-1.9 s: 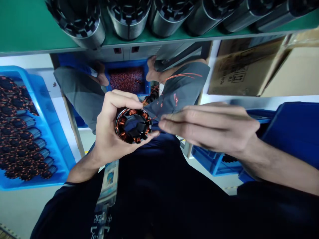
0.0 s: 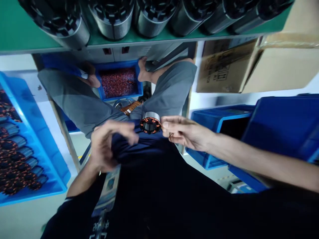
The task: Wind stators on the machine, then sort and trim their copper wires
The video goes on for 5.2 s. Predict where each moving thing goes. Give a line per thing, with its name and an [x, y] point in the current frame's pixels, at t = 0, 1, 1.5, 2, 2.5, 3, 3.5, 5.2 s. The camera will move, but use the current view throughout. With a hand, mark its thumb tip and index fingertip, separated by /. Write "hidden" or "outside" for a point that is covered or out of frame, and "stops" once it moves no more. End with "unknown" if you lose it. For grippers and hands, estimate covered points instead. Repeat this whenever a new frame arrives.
copper-wound stator: [151, 123] [144, 143] [142, 140] [35, 122] [30, 138] [20, 57] [5, 1] [5, 1]
copper-wound stator: hidden hidden hidden hidden outside [86, 155] [139, 118] [106, 115]
left hand: [160, 155]/[154, 137] [158, 159]/[156, 150] [148, 153]/[158, 146] [30, 134]/[23, 111] outside/[8, 133] [1, 63]/outside [122, 149]/[103, 92] [116, 122]/[117, 98]
right hand: [158, 125]/[168, 130] [166, 154]/[181, 155] [161, 170]/[178, 157] unknown

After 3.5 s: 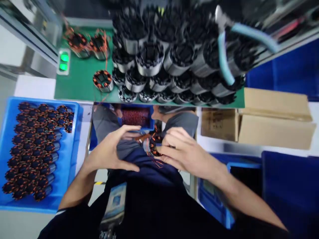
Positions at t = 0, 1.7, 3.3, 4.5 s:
copper-wound stator: [154, 144] [138, 137] [142, 139] [142, 149]
left hand: [140, 163]/[139, 126] [147, 140]/[145, 130] [144, 149]/[148, 136] [158, 163]/[147, 138]
right hand: [156, 156]/[157, 155] [143, 174]/[136, 170] [149, 163]/[154, 161] [162, 167]/[166, 160]

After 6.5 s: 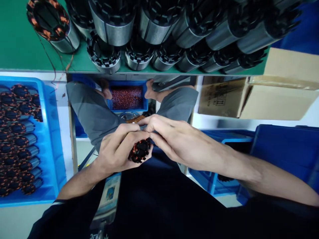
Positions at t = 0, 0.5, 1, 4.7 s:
copper-wound stator: [140, 149] [141, 151] hidden [14, 28]

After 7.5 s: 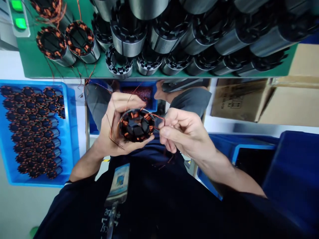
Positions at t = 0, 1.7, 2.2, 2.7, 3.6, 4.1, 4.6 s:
copper-wound stator: [137, 125] [141, 139] [140, 138] [145, 140] [145, 147] [157, 136] [157, 143]
left hand: [158, 146]/[144, 111] [158, 150]/[150, 127] [158, 149]/[148, 124] [165, 157]/[154, 130] [162, 155]/[157, 137] unknown
right hand: [152, 135]/[156, 129] [196, 116]/[200, 113] [159, 141]/[160, 143] [171, 163]/[167, 148] [156, 139]/[154, 140] [164, 144]/[174, 148] [190, 144]/[183, 137]

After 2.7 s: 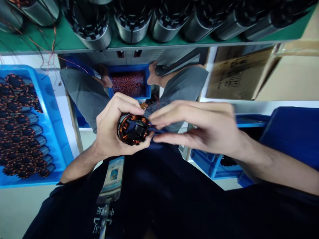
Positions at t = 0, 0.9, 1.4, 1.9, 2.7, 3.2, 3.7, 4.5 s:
copper-wound stator: [134, 129] [137, 135] [151, 122] [147, 129] [146, 126] [114, 142] outside outside
left hand: [161, 146]/[146, 115] [157, 144]/[150, 123] unknown
right hand: [168, 154]/[163, 136] [148, 127]/[147, 127] [159, 131]/[171, 135] [191, 129]/[181, 121] [173, 149]/[174, 143] unknown

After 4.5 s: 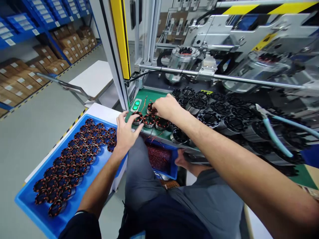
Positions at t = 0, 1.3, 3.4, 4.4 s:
copper-wound stator: [152, 109] [195, 181] [199, 178] [190, 184]
left hand: [141, 124]/[140, 116] [213, 214]/[201, 172] [211, 198]/[198, 174] [192, 186]/[193, 182]
right hand: [158, 110]/[156, 111] [228, 208]/[236, 157] [220, 208]/[215, 207] [209, 218]/[211, 215]

